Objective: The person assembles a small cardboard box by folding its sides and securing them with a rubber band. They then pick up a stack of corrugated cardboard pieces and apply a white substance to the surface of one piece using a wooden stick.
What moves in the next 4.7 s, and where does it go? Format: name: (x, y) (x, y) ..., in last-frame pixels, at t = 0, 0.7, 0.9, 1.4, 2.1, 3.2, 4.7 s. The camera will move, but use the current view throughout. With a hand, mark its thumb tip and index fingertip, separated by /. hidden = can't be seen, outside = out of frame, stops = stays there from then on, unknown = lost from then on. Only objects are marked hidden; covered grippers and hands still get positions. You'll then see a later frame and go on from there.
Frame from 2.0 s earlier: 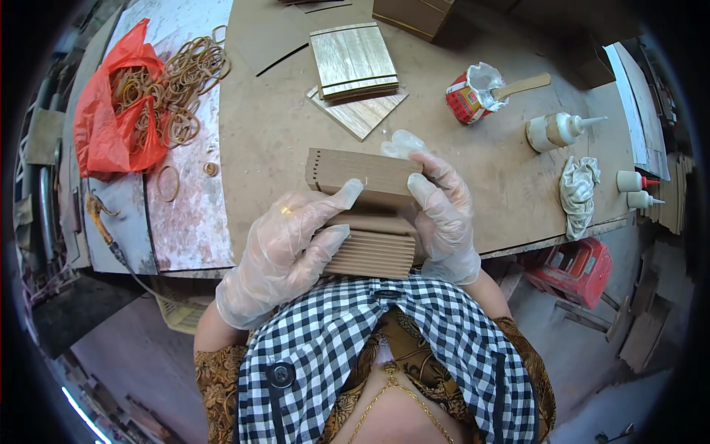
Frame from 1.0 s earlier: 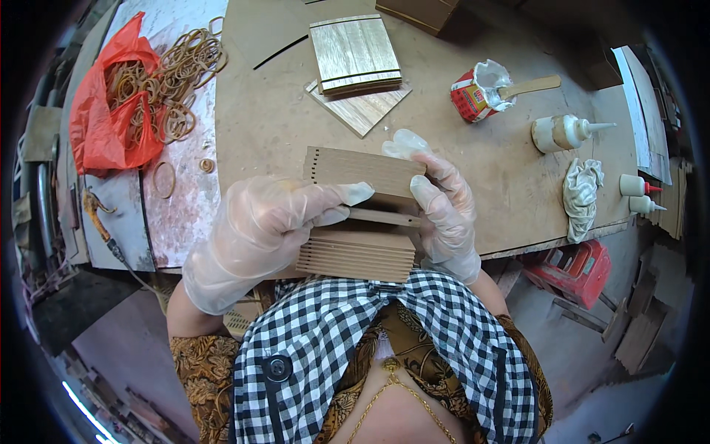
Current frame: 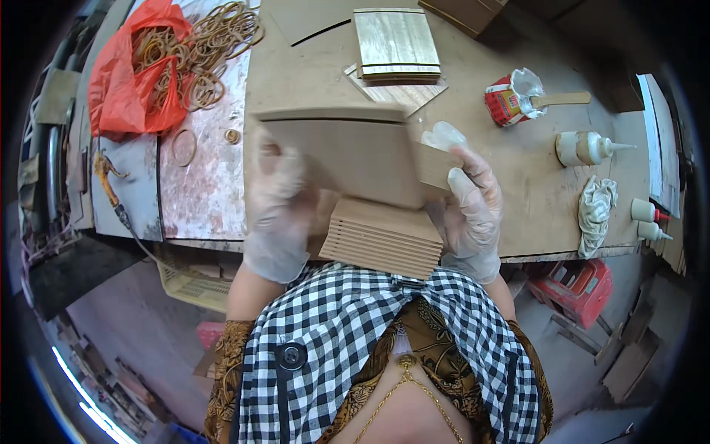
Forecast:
stack of grooved wood-look panels: (386, 228) (392, 198) (391, 198) (391, 192) (383, 226) (397, 194) (367, 173)
single grooved brown panel: (346, 153) (372, 182) (378, 190) (394, 208) hidden hidden hidden
left hand: (296, 150)/(281, 116) (339, 186)/(378, 152) (331, 183)/(365, 152) (324, 190)/(347, 185) (304, 233)/(329, 130) (303, 202)/(341, 106) (356, 171)/(382, 85)
right hand: (454, 180)/(451, 144) (453, 182)/(448, 148) (452, 181)/(450, 148) (451, 184)/(451, 149) (459, 279)/(429, 173) (486, 213)/(442, 135) (597, 187)/(567, 144)

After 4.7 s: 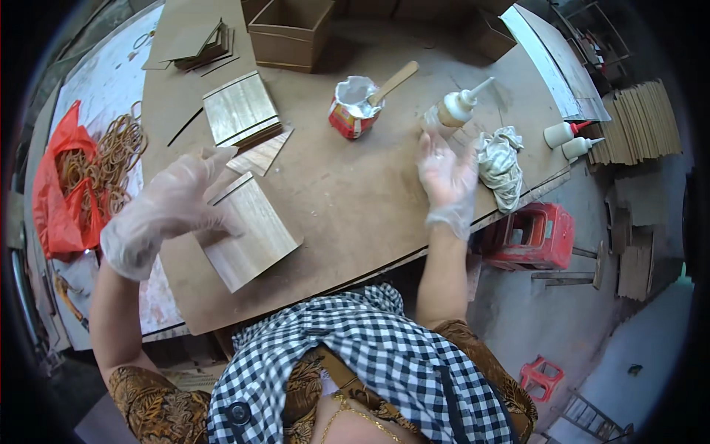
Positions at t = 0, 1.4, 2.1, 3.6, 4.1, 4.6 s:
stack of grooved wood-look panels: (251, 233) (256, 232) (256, 232) (249, 232) (250, 242) (258, 257)
large white glue squeeze bottle: (451, 112) (470, 114) (446, 90) (445, 115) stops
left hand: (233, 235)/(235, 155) (277, 288)/(227, 187) (282, 294)/(254, 229) (257, 216)/(255, 196) (258, 244)/(250, 206) (244, 302)/(211, 211)
right hand: (485, 142)/(438, 120) (488, 123)/(473, 100) (494, 126)/(445, 57) (295, 253)/(328, 170) (271, 284)/(312, 179) (285, 308)/(281, 181)

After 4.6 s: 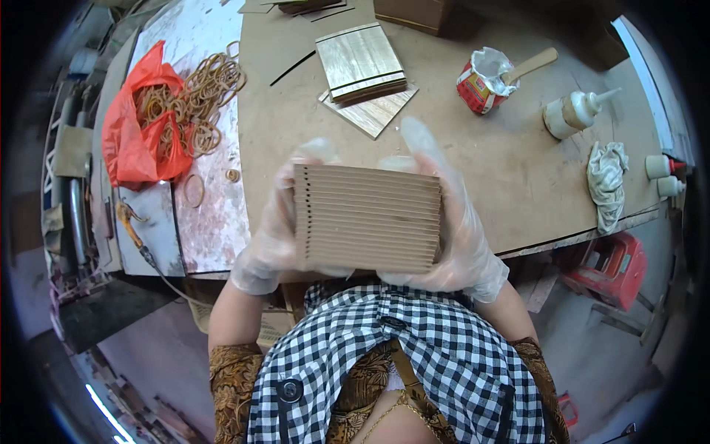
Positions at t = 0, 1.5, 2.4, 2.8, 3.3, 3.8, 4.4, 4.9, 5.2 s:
stack of grooved wood-look panels: (367, 219) (379, 173) (380, 167) (377, 171) (388, 171) (351, 173) (380, 169) (382, 197) (381, 217)
left hand: (340, 265)/(318, 158) (338, 153)/(330, 116) (340, 148)/(338, 111) (347, 160)/(335, 114) (384, 232)/(356, 126) (365, 219)/(352, 120) (387, 233)/(350, 120) (387, 232)/(360, 127) (379, 225)/(373, 143)
right hand: (382, 280)/(413, 141) (439, 150)/(419, 119) (441, 140)/(429, 106) (426, 134)/(432, 92) (444, 160)/(468, 71) (348, 215)/(345, 91) (330, 177)/(353, 82) (296, 130)/(307, 40) (307, 191)/(317, 93)

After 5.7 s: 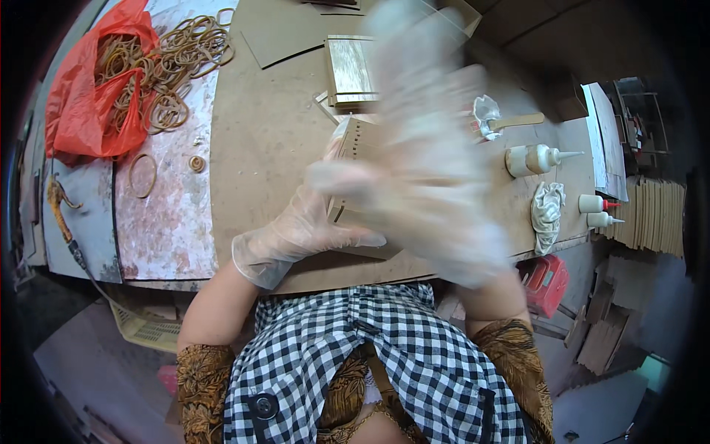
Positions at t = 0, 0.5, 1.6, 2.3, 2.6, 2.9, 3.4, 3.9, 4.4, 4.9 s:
stack of grooved wood-look panels: (361, 200) (375, 185) (365, 185) (418, 169) (416, 169) (425, 168) stops
left hand: (376, 243)/(355, 140) (368, 241)/(341, 136) (367, 246)/(328, 141) (402, 225)/(378, 124) (406, 220)/(380, 133) (413, 216)/(384, 133) (407, 223)/(389, 130) (423, 219)/(403, 126) stops
right hand: (309, 170)/(351, 75) (338, 131)/(384, 47) (368, 266)/(410, 154) (410, 227)/(463, 155) (421, 227)/(456, 158) (486, 210)/(470, 151) (454, 212)/(468, 153) (493, 69)/(480, 66) (417, 73)/(426, 72) (432, 65)/(438, 52)

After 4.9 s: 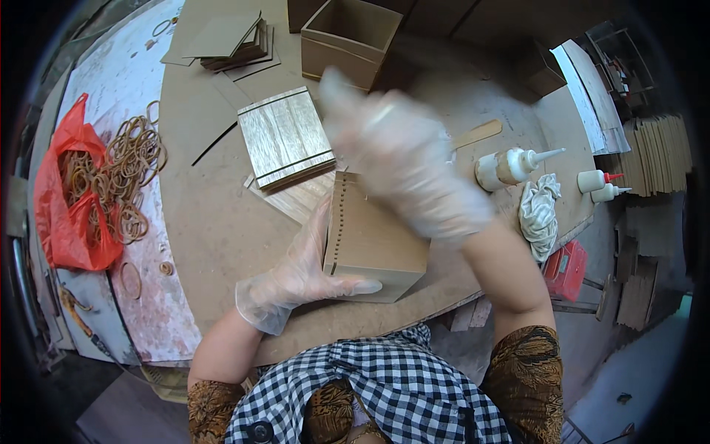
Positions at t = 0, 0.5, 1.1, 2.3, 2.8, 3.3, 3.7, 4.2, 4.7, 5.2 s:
stack of grooved wood-look panels: (375, 235) (377, 235) (376, 236) (380, 231) (377, 234) (378, 234) (379, 234) (378, 233) (402, 221) (402, 221)
wooden-handled glue brush: (473, 135) (473, 135) (473, 135) (473, 135) (473, 135) (473, 135) (473, 135) (473, 135) (478, 128) (481, 124)
right hand: (336, 123)/(346, 97) (389, 127)/(397, 48) (319, 203)/(360, 39) (374, 68)/(376, 27) (393, 161)/(383, 144) (354, 175)/(363, 191) (459, 144)/(440, 142) (473, 155)/(472, 139) (459, 133)/(459, 128) (494, 137)/(490, 122)

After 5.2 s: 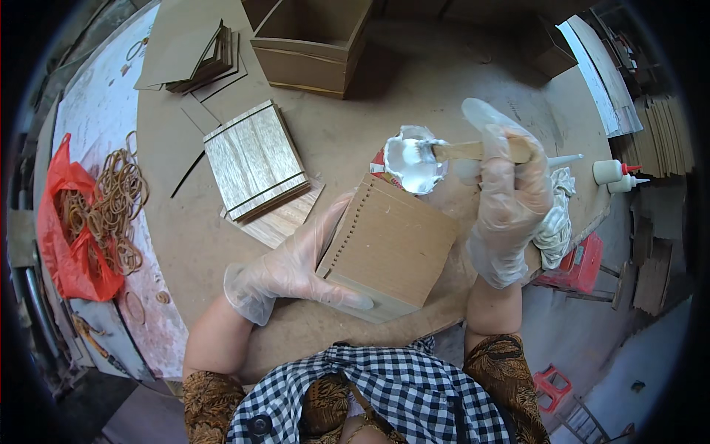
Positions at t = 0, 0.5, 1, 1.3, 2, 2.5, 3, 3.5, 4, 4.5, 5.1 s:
wooden-handled glue brush: (464, 151) (516, 164) (518, 165) (497, 167) (629, 182) (492, 262) (440, 280) (415, 285) (459, 286) (488, 257) (509, 259)
right hand: (493, 144)/(488, 125) (551, 152)/(552, 133) (579, 163)/(577, 136) (535, 152)/(527, 137) unknown

